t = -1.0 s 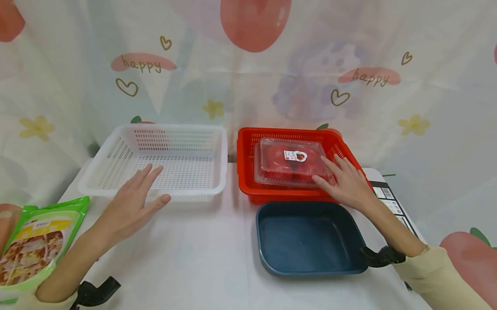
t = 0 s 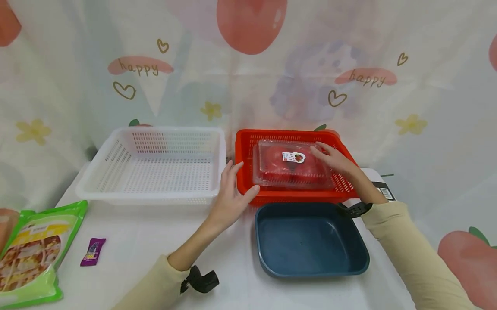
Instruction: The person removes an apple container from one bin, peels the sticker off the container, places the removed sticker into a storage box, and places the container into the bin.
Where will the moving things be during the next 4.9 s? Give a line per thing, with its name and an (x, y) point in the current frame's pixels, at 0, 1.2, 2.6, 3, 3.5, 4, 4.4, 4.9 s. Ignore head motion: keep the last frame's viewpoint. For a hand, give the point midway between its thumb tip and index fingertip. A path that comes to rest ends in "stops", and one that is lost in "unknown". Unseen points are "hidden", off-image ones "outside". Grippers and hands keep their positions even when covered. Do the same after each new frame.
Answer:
clear plastic container of apples: (292, 164) (293, 163) (296, 160) (295, 160) (299, 162) (299, 162) (299, 161) (306, 155)
white fruit label sticker: (294, 158) (295, 157) (294, 153) (291, 153) (296, 157) (295, 157) (295, 156) (303, 149)
right hand: (321, 149) (321, 152) (332, 142) (331, 138) (338, 143) (336, 147) (338, 148) (349, 142)

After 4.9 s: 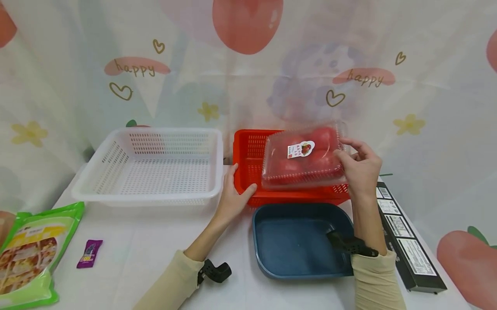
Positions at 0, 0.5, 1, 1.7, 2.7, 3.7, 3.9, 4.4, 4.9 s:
clear plastic container of apples: (304, 156) (302, 151) (300, 150) (267, 159) (245, 168) (190, 228) (180, 233) (182, 244) (174, 252)
white fruit label sticker: (301, 150) (302, 142) (302, 139) (269, 149) (248, 157) (195, 215) (187, 221) (188, 234) (179, 243)
left hand: (256, 175) (256, 174) (256, 163) (231, 146) (201, 149) (152, 203) (146, 207) (152, 220) (148, 228)
right hand: (347, 143) (353, 142) (355, 145) (322, 145) (298, 156) (245, 204) (238, 209) (232, 216) (222, 230)

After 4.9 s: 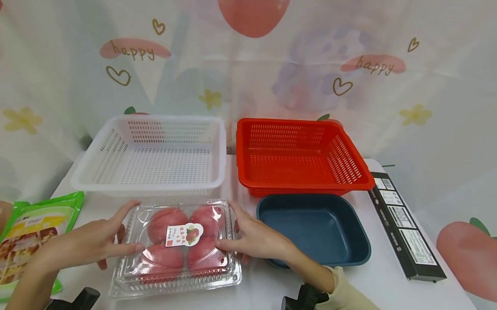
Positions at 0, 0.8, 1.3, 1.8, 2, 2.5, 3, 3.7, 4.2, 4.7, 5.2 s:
left hand: (151, 220) (158, 209) stops
right hand: (227, 222) (209, 223) (178, 227) (176, 224) (175, 223) (174, 224) (177, 224) (181, 233) (182, 232) stops

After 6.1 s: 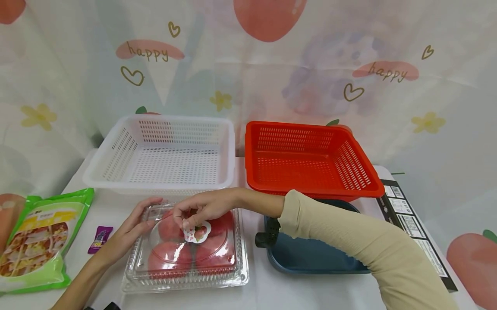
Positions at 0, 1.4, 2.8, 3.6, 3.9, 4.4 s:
white fruit label sticker: (196, 232) (198, 232) (198, 226) (197, 224) (197, 224) (197, 213)
right hand: (194, 227) (196, 224) (198, 215) (197, 214) (197, 213) (196, 209)

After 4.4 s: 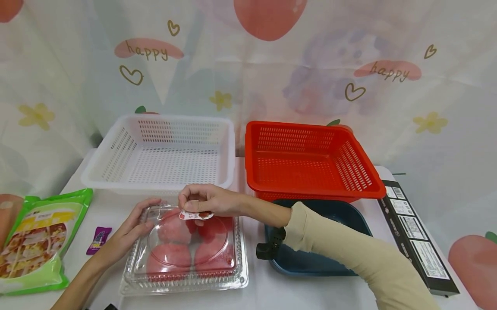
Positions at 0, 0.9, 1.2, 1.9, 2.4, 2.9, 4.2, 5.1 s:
white fruit label sticker: (196, 214) (283, 234) (304, 241) (303, 244) (302, 245) (300, 246) (305, 240) (305, 240)
left hand: (165, 210) (165, 209) (165, 209) (165, 209) (165, 209) (165, 209) (166, 209) (152, 221)
right hand: (195, 210) (278, 228) (302, 234) (300, 237) (300, 238) (299, 239) (327, 226) (243, 220)

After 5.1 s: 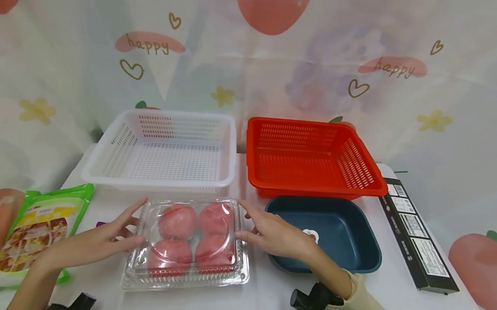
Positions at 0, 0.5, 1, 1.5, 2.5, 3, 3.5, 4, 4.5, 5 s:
clear plastic container of apples: (188, 241) (188, 241) (188, 243) (199, 227) (197, 213) (191, 211) (184, 202) (178, 148) (172, 141) (171, 148)
left hand: (153, 217) (158, 222) (162, 221) (161, 206) (149, 203) (146, 202) (133, 193) (136, 136) (144, 124) (147, 135)
right hand: (245, 217) (238, 220) (237, 219) (252, 201) (263, 200) (258, 200) (249, 191) (236, 140) (219, 135) (212, 142)

